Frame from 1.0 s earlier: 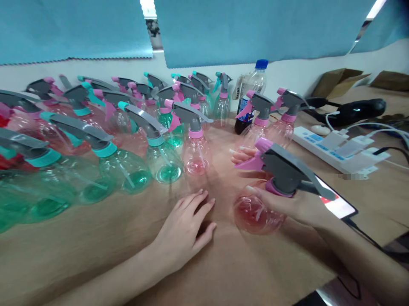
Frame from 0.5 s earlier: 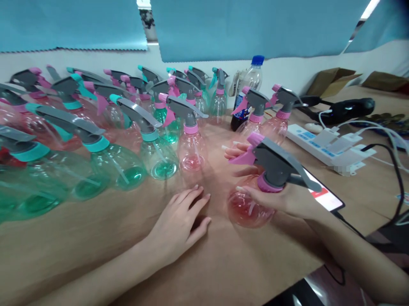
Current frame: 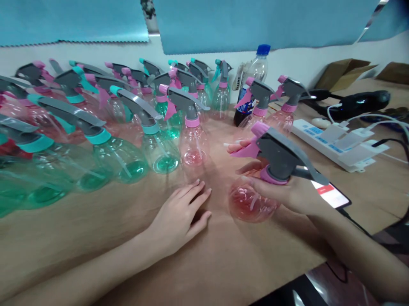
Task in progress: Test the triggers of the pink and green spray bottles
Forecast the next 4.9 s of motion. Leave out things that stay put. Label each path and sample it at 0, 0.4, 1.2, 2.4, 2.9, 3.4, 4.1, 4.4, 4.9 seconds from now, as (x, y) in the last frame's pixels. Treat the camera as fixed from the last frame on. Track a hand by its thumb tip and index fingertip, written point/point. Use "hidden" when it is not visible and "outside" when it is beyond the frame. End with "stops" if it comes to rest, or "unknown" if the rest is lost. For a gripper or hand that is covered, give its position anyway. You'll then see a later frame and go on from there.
right hand: (244, 181)/(241, 172) (247, 181)/(242, 174) (250, 183)/(237, 177) (246, 185)/(239, 173) (247, 182)/(238, 171) (247, 181)/(242, 175) (234, 183)/(233, 172) (235, 192)/(238, 176) (248, 211)/(259, 173)

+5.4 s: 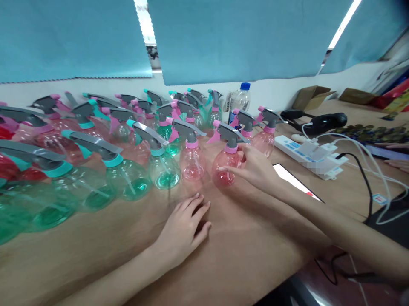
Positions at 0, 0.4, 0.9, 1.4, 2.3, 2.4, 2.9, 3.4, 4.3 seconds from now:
pink spray bottle with grey head: (228, 156) (220, 148) (219, 144) stops
pale pink spray bottle with grey head: (245, 137) (245, 137) (245, 137) (245, 137) (252, 173) (249, 180) (241, 197) (238, 193) (202, 193)
left hand: (207, 222)/(210, 206) (206, 223)/(211, 207) (205, 222)/(210, 205) (204, 220)/(210, 204) (206, 219)/(210, 204) (206, 219)/(210, 204) (208, 222)/(210, 205) (205, 219)/(211, 204) (175, 225)/(184, 210)
right hand: (221, 168)/(230, 150) (215, 155)/(222, 142) (213, 155)/(219, 136) (252, 144)/(258, 135) (245, 183)/(254, 171) (244, 192)/(254, 178) (240, 217)/(239, 166) (222, 190)/(221, 180) (187, 188)/(178, 174)

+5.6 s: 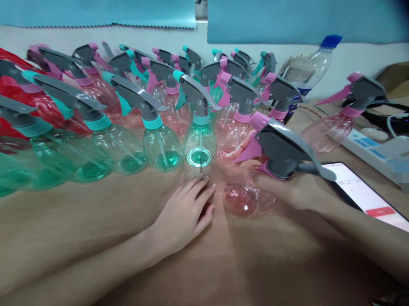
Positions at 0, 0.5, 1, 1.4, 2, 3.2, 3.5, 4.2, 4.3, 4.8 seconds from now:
pale pink spray bottle with grey head: hidden hidden hidden (262, 195) (262, 174) stops

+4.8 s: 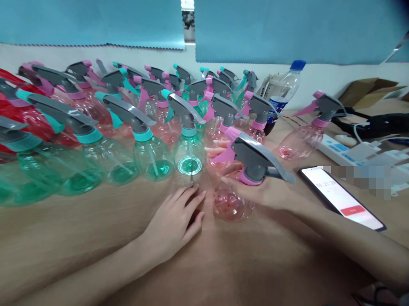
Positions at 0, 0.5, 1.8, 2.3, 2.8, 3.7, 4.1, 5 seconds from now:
right hand: (224, 179)/(224, 177) (225, 178)/(222, 175) (231, 180)/(226, 176) (230, 179)/(235, 188) (233, 179)/(243, 185) unknown

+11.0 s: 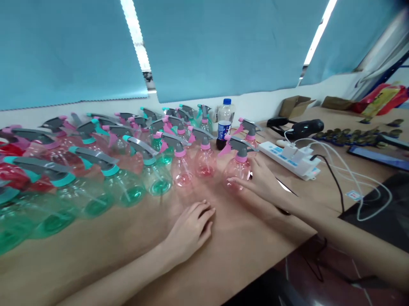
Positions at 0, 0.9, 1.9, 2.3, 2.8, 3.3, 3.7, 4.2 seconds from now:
pale pink spray bottle with grey head: (239, 166) (229, 148) stops
pink spray bottle with grey head: (249, 141) (249, 141) (256, 144) (260, 146) (175, 211) (171, 225) (179, 209) (179, 207)
left hand: (209, 222)/(216, 213) (229, 205)/(234, 195) (227, 205)/(233, 195) (208, 210)/(215, 201) (179, 247)/(166, 207) (180, 263)/(173, 210) (176, 242)/(175, 216) (175, 239)/(175, 214)
right hand: (232, 179)/(239, 161) (223, 156)/(229, 143) unknown

